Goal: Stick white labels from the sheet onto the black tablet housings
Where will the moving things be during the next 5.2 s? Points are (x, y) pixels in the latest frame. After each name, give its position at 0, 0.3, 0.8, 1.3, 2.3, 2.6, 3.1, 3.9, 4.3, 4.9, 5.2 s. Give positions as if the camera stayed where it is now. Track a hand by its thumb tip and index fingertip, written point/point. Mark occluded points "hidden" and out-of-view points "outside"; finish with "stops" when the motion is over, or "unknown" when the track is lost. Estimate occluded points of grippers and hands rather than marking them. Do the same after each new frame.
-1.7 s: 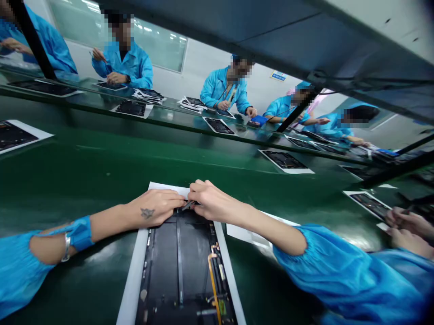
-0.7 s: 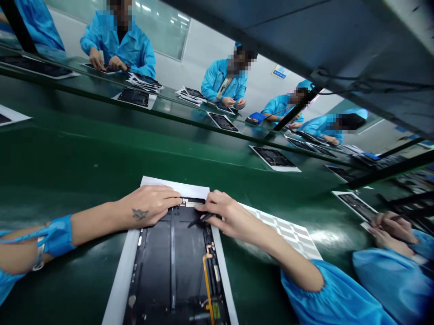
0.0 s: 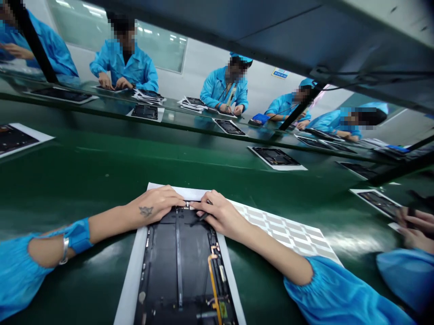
black tablet housing on white paper: (182, 269) (189, 275) (180, 245) (163, 134) (134, 133) stops
black tablet housing on white paper: (275, 156) (275, 156) (275, 156) (275, 156) (261, 149) (256, 151) (194, 177) (161, 262) stops
black tweezers: (205, 214) (212, 207) (232, 184) (238, 181) hidden hidden (237, 201) (266, 211) (259, 207) (258, 207) (263, 208)
left hand: (174, 203)/(185, 207) (171, 196)/(182, 194) (170, 171)/(162, 175) (146, 121)/(134, 104) (193, 197)/(200, 187) (191, 196)/(199, 186) (176, 190)/(183, 196) (227, 249)/(243, 234) (230, 243)/(241, 233) (231, 242)/(243, 234) (228, 238)/(242, 234)
right hand: (200, 211)/(191, 209) (205, 202)/(206, 210) (226, 174)/(218, 184) (233, 173)/(224, 179) (239, 153)/(243, 148) (232, 153)/(235, 148) (223, 201)/(212, 185) (260, 208)/(252, 210) (251, 204)/(249, 211) (248, 203)/(248, 213) (255, 202)/(254, 212)

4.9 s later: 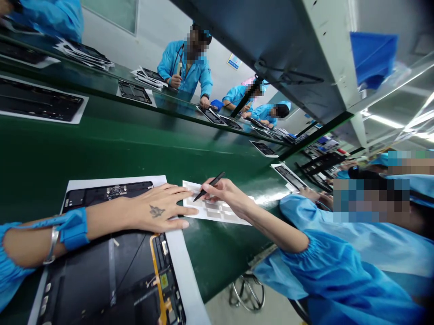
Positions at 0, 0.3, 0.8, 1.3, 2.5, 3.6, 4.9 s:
black tablet housing on white paper: (112, 264) (112, 264) (126, 259) (140, 259) (141, 264) (140, 264) (137, 260)
black tweezers: (209, 187) (213, 187) (196, 173) (161, 168) (159, 168) (154, 181) (174, 171)
small white label: (193, 201) (194, 200) (171, 186) (146, 190) (145, 192) (141, 192) (148, 192)
left hand: (185, 224)/(196, 214) (183, 220)/(195, 213) (123, 186)/(124, 189) (121, 193)/(128, 196) (119, 192)/(125, 197) (119, 194)/(129, 196) (117, 198)/(141, 194)
right hand: (199, 184)/(201, 193) (205, 183)/(205, 192) (193, 168)/(188, 172) (154, 164)/(159, 177) (150, 165)/(157, 177) (142, 181)/(140, 187) (167, 168)/(166, 176)

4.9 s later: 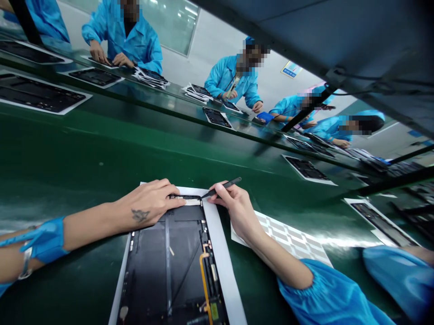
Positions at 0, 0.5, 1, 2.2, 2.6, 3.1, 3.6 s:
black tweezers: (221, 188) (221, 188) (221, 188) (197, 191) (184, 198) (192, 198) (207, 206)
left hand: (165, 201)/(185, 203) (166, 201)/(184, 202) (165, 202)/(184, 203) (170, 200)/(190, 201) (165, 195)/(173, 203) (167, 200)/(177, 204) (168, 197)/(177, 202)
right hand: (215, 183)/(211, 190) (213, 185)/(210, 192) (215, 185)/(212, 192) (197, 192)/(191, 197) (187, 200)/(184, 203) (200, 200)/(200, 206) (198, 205)/(190, 207)

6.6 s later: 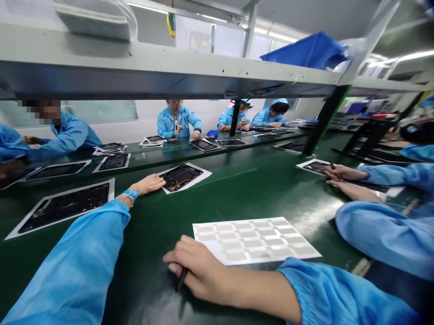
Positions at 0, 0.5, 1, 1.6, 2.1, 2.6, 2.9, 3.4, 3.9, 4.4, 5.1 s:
black tablet housing on white paper: (180, 177) (138, 234) outside outside outside outside outside outside outside outside outside
black tweezers: (182, 278) (229, 195) (227, 208) (236, 222) (230, 223) (230, 223) (232, 219) (208, 219) (172, 228) stops
small white label: hidden hidden hidden hidden (221, 243) (222, 244) (218, 240) (191, 241) (160, 255) stops
left hand: (159, 184)/(163, 186) (125, 260)/(136, 258) outside (223, 276)/(232, 260) (221, 271)/(231, 259) (221, 271)/(230, 260) (221, 276)/(231, 262) (133, 250)/(129, 259) (137, 265)/(152, 263) stops
right hand: (172, 269)/(164, 270) (223, 183)/(206, 199) (216, 209)/(216, 212) (228, 221)/(228, 225) (222, 224)/(227, 230) (221, 224)/(228, 232) (225, 216)/(228, 224) (198, 217)/(201, 222) (162, 230)/(173, 242) stops

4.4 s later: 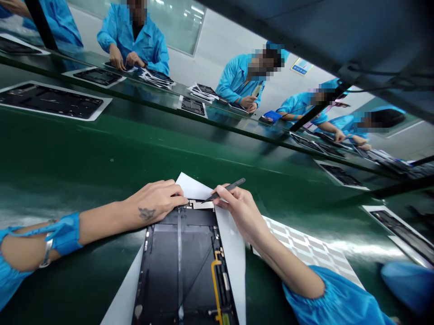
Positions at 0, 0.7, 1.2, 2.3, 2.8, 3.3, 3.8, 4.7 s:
black tweezers: (224, 190) (223, 189) (222, 190) (227, 192) (226, 192) (226, 192) (225, 192) (217, 200)
right hand: (216, 186)/(217, 201) (215, 186)/(216, 201) (213, 186)/(215, 202) (216, 188)/(216, 201) (216, 188)/(216, 202) (216, 188)/(216, 203) (215, 188)/(215, 202) (204, 198)/(199, 201)

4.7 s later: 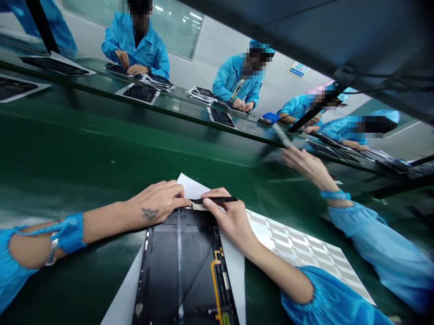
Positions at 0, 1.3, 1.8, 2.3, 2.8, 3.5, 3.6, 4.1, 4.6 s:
black tweezers: (216, 200) (234, 196) (235, 196) (237, 194) (214, 199) (203, 205) (204, 202) (223, 214) (217, 213)
right hand: (203, 198)/(198, 201) (226, 190)/(223, 203) (224, 192)/(222, 205) (227, 190)/(222, 200) (213, 198)/(205, 201) (210, 206)/(209, 210) (212, 204)/(210, 209) (216, 212)/(207, 217) (210, 207)/(199, 210)

